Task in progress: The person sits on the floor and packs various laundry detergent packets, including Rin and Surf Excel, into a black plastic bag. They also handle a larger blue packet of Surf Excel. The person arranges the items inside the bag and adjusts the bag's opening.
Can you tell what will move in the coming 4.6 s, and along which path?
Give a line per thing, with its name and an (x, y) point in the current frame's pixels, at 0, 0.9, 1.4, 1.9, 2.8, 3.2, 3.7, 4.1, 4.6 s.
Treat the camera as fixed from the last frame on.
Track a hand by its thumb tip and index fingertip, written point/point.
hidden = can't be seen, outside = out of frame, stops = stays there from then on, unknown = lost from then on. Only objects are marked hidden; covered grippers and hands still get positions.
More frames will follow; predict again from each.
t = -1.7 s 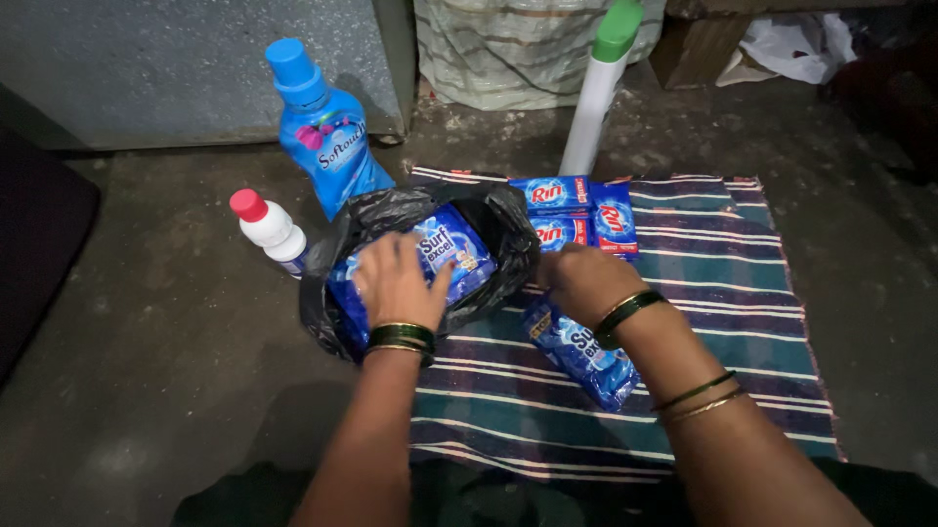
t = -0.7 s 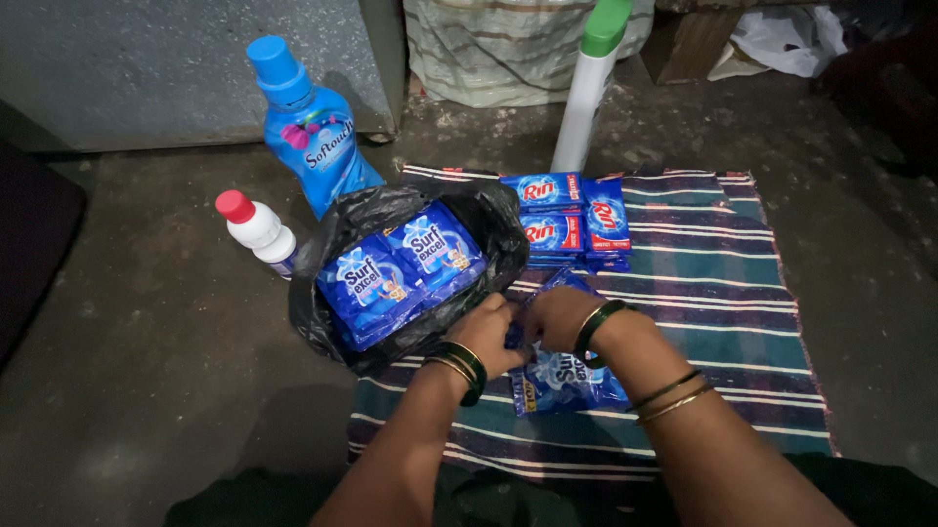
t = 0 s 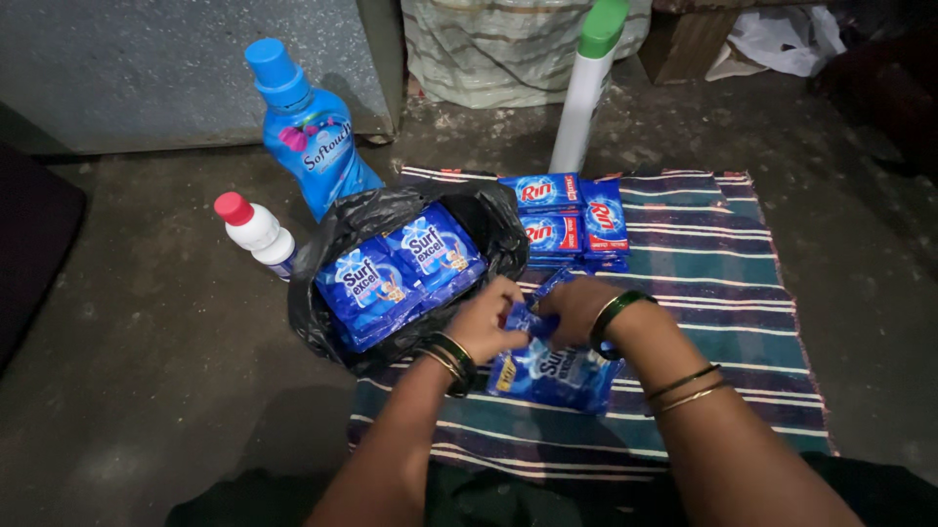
blue Surf Excel packet: (554, 363) (410, 288) (370, 279) (357, 280) (357, 289) stops
blue Surf Excel packet: (555, 284) (555, 284) (555, 284) (573, 344) (564, 340) (566, 340) (564, 344) (566, 363) (568, 361)
left hand: (523, 341)/(517, 304) (396, 269)/(373, 261) (349, 277)/(308, 256) (438, 309)/(416, 252) (522, 355)/(528, 305) (519, 368)/(527, 309) (520, 368)/(525, 315) (498, 375)/(515, 321) (523, 340)/(524, 313)
right hand: (555, 349)/(543, 319) (484, 291)/(468, 260) (483, 297)/(469, 274) (549, 299)/(546, 297) (572, 352)/(571, 331) (579, 352)/(561, 328) (582, 360)/(551, 320) (620, 348)/(584, 296) (598, 331)/(583, 267)

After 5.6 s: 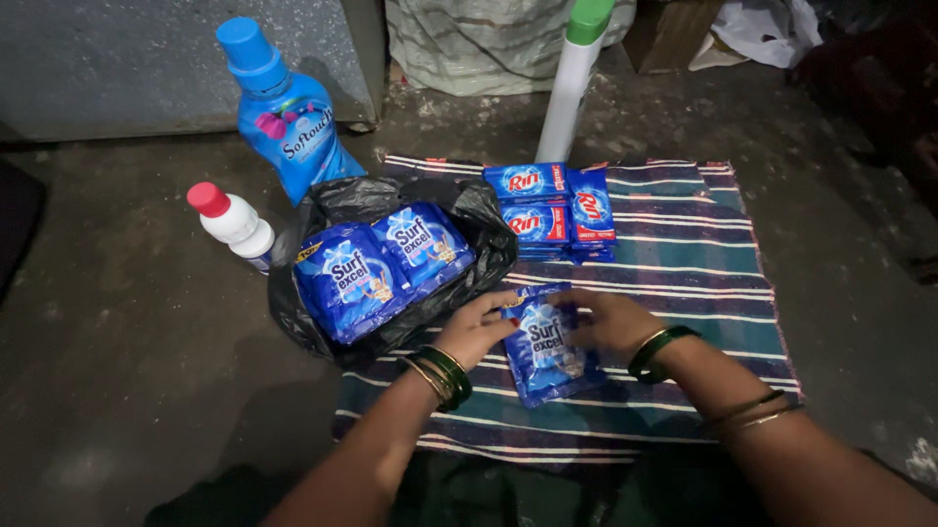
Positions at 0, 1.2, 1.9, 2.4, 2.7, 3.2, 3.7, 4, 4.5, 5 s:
blue Surf Excel packet: (548, 344) (423, 257) (424, 250) (416, 246) (409, 245) (405, 242) (408, 230) stops
left hand: (516, 325)/(519, 299) (406, 274)/(386, 236) (423, 300)/(407, 236) (420, 283)/(414, 235) (414, 278)/(407, 231) (426, 292)/(447, 238) (448, 278)/(436, 245) (402, 265)/(394, 245) (396, 279)/(386, 259) (367, 279)/(358, 261)
right hand: (567, 342)/(549, 302) (472, 295)/(452, 259) (470, 288)/(462, 249) (471, 290)/(454, 242) (471, 306)/(437, 254) (470, 310)/(445, 274) (472, 291)/(453, 258) (491, 285)/(459, 253) (506, 282)/(478, 260) (502, 294)/(475, 265)

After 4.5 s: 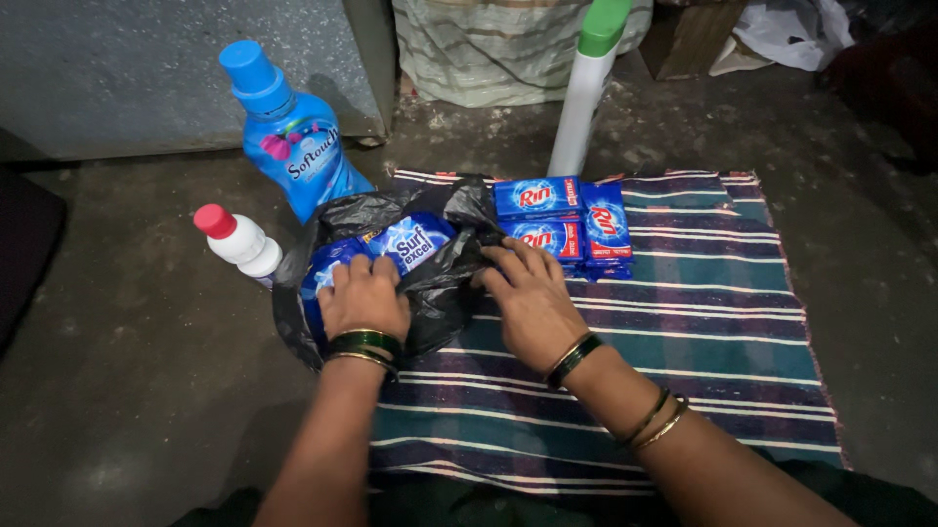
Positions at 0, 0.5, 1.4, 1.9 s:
left hand: (399, 297)/(389, 276) (370, 297)/(362, 278) (505, 317)/(506, 265) (513, 313)/(491, 248)
right hand: (510, 301)/(481, 278) (506, 313)/(478, 283) (557, 280)/(562, 219) (551, 286)/(557, 233)

